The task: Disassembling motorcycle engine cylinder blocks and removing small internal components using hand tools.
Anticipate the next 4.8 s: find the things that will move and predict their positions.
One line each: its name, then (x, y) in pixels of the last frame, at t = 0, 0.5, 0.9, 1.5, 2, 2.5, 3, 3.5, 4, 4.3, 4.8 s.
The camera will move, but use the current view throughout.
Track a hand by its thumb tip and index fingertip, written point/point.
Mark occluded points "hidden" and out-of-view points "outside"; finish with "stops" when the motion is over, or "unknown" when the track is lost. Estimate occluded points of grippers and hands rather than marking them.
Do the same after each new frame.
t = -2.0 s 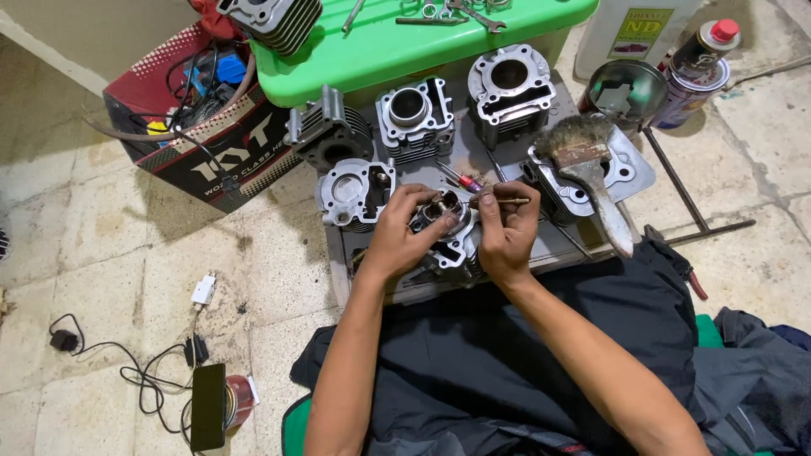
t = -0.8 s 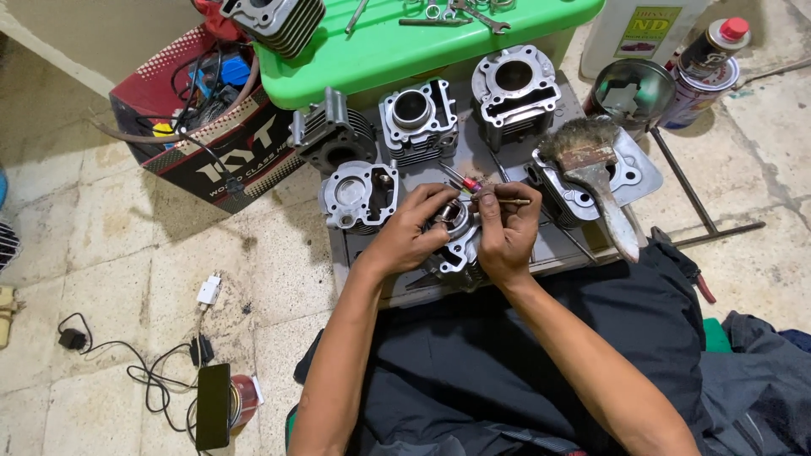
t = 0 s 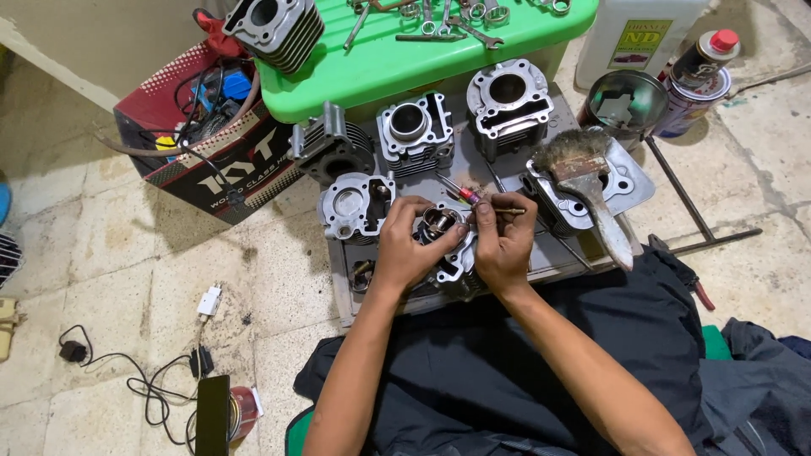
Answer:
silver finned cylinder block: (446, 253) (447, 253) (447, 252) (448, 251) (453, 247) (442, 251) (445, 245) (435, 243) stops
metal piston: (438, 224) (441, 225) (441, 224) (439, 226) (448, 222) (448, 222) (463, 218) (455, 225) stops
thin metal pick tool: (503, 210) (501, 209) (500, 208) (503, 209) (504, 215) (509, 227) (514, 241) (521, 258) stops
left hand: (460, 228)/(432, 209) (460, 229)/(442, 205) (454, 234)/(445, 202) (458, 233)/(436, 207) (456, 252)/(424, 213) (480, 290)/(386, 247) (472, 275)/(394, 234) (463, 288)/(393, 227) (456, 291)/(394, 231) stops
right hand: (487, 203)/(501, 196) (484, 201)/(496, 194) (485, 201)/(497, 194) (487, 202)/(499, 194) (487, 209)/(486, 200) (470, 228)/(468, 193) (471, 240)/(459, 184) (462, 248)/(446, 213) (480, 226)/(447, 233) (468, 235)/(440, 223) (451, 241)/(442, 204)

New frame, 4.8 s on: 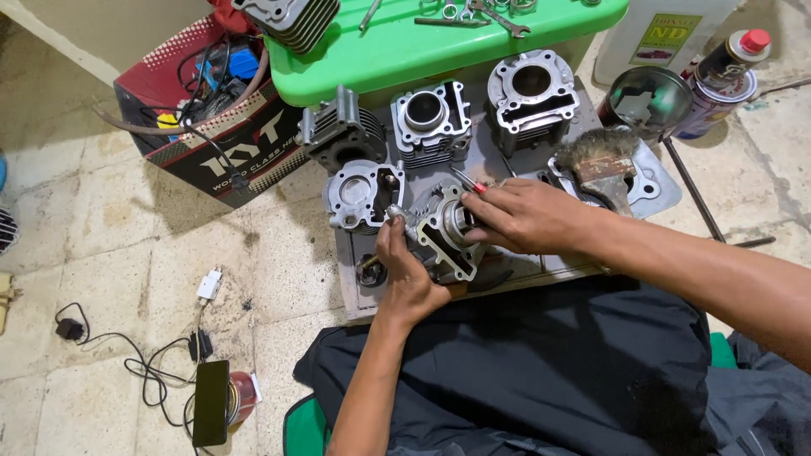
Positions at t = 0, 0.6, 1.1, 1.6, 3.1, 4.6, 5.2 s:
metal piston: (466, 219) (477, 220) (474, 225) (477, 223) hidden hidden (482, 227)
left hand: (467, 282)/(404, 224) (473, 280)/(416, 223) (461, 276)/(416, 222) (472, 279)/(414, 222) (478, 275)/(422, 225) (462, 284)/(414, 218) (474, 280)/(425, 216)
right hand: (468, 238)/(460, 199) (474, 229)/(487, 214) (503, 238)/(477, 215) (482, 244)/(477, 199) (471, 221)/(499, 215) (491, 222)/(469, 230) (480, 244)/(482, 208)

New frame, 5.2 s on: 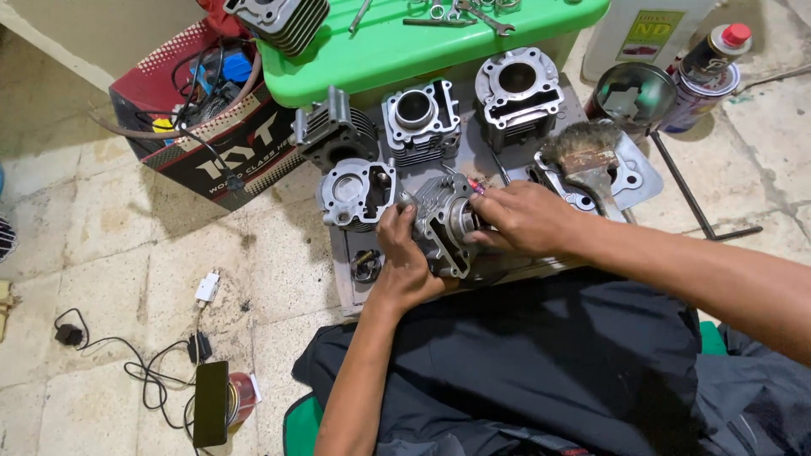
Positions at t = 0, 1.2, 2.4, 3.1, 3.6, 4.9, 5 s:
left hand: (466, 274)/(416, 211) (463, 274)/(417, 214) (452, 269)/(420, 193) (472, 271)/(420, 206) (450, 269)/(414, 195) (424, 269)/(434, 197) (424, 269)/(435, 197)
right hand: (469, 237)/(471, 202) (490, 234)/(473, 221) (480, 239)/(473, 208) (467, 204)/(489, 218) (478, 240)/(468, 200) (449, 223)/(496, 232) (450, 221)/(496, 234)

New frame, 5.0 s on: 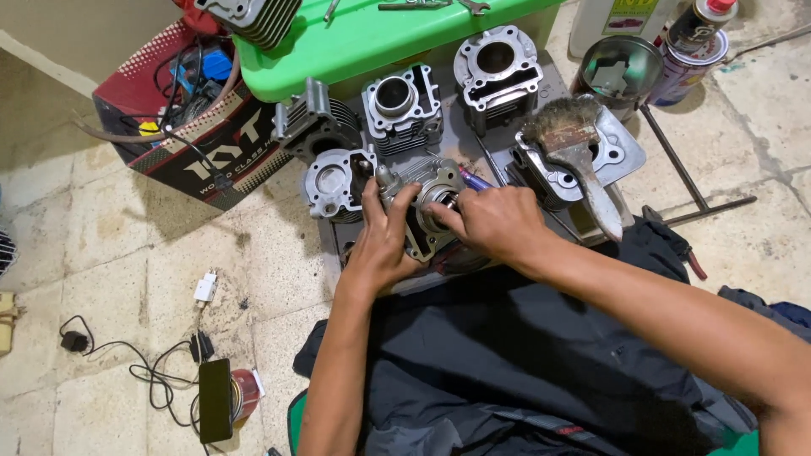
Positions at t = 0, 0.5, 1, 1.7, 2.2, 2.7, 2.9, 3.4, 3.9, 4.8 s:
left hand: (409, 260)/(414, 187) (422, 263)/(414, 192) stops
right hand: (428, 211)/(477, 221) (459, 214)/(442, 196) (452, 203)/(446, 195) (451, 236)/(467, 189) (437, 221)/(477, 211) (449, 224)/(472, 204) (460, 225)/(443, 203) (438, 223)/(441, 200) (454, 228)/(457, 214) (446, 217)/(448, 202)

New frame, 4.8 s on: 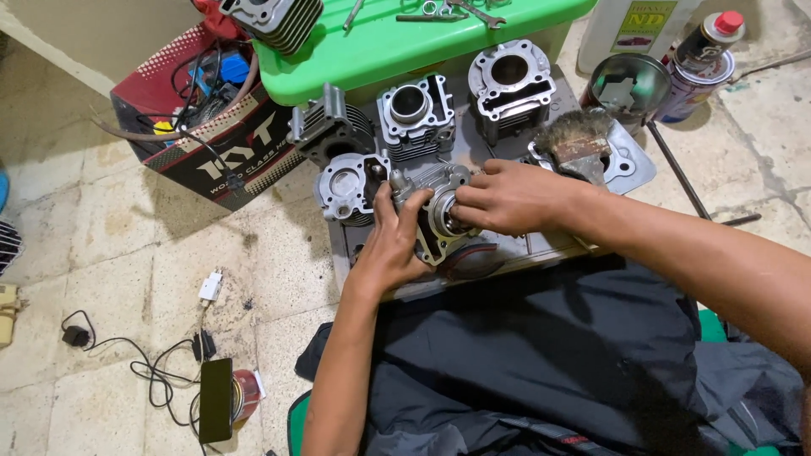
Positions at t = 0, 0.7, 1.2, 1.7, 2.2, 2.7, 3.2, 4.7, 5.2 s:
silver finned cylinder block: (432, 213) (435, 212) (432, 213) (435, 215) (440, 212) (449, 215) (446, 209) (469, 202) (486, 212)
left hand: (432, 265)/(428, 196) (435, 263)/(430, 193) (434, 265)/(428, 196) (431, 261)/(434, 191) (437, 258)/(441, 195) (450, 250)/(433, 188) (479, 247)/(436, 203) (502, 241)/(465, 205) (509, 265)/(448, 181)
right hand: (459, 221)/(461, 208) (457, 221)/(461, 210) (454, 224)/(463, 217) (466, 213)/(461, 212) (464, 221)/(474, 221) (467, 220)/(475, 220) (486, 223)/(483, 206) (499, 210)/(496, 227) (538, 176)/(494, 185)

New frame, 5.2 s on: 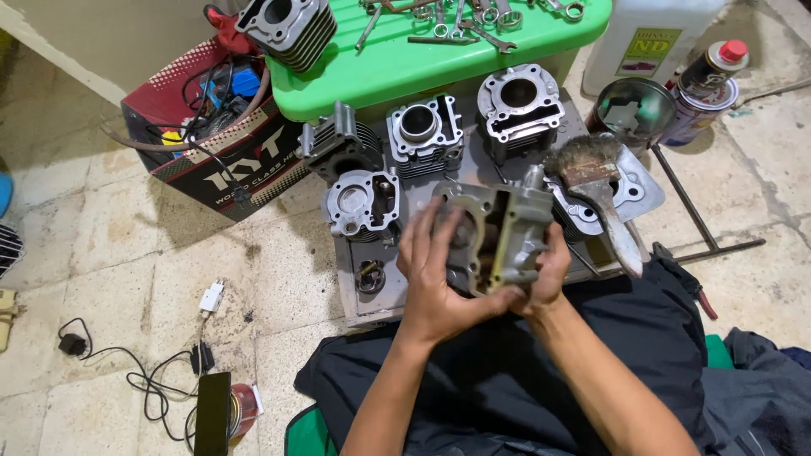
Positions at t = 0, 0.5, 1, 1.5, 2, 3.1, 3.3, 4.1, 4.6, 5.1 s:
silver finned cylinder block: (494, 238) (490, 249) (486, 251) (478, 259) (477, 241) (468, 215) (461, 212) (465, 222) stops
metal piston: (461, 236) (469, 241) (463, 242) (457, 254) (464, 234) (455, 210) (447, 205) (451, 213) stops
left hand: (517, 293)/(457, 207) (538, 308)/(459, 232) (518, 312)/(460, 246) (442, 258)/(439, 246) (461, 232)/(446, 229) (459, 207)/(445, 210) (442, 203)/(435, 209) (454, 208)/(445, 213) (458, 213)/(444, 219) (441, 214)/(426, 218)
right hand: (546, 203)/(503, 211) (558, 225)/(496, 201) (558, 242)/(495, 214) (552, 232)/(489, 204) (525, 224)/(462, 196) (519, 215)/(500, 247) (524, 211)/(504, 243) (520, 212)/(500, 242) (517, 218)/(497, 246) (512, 212)/(492, 241)

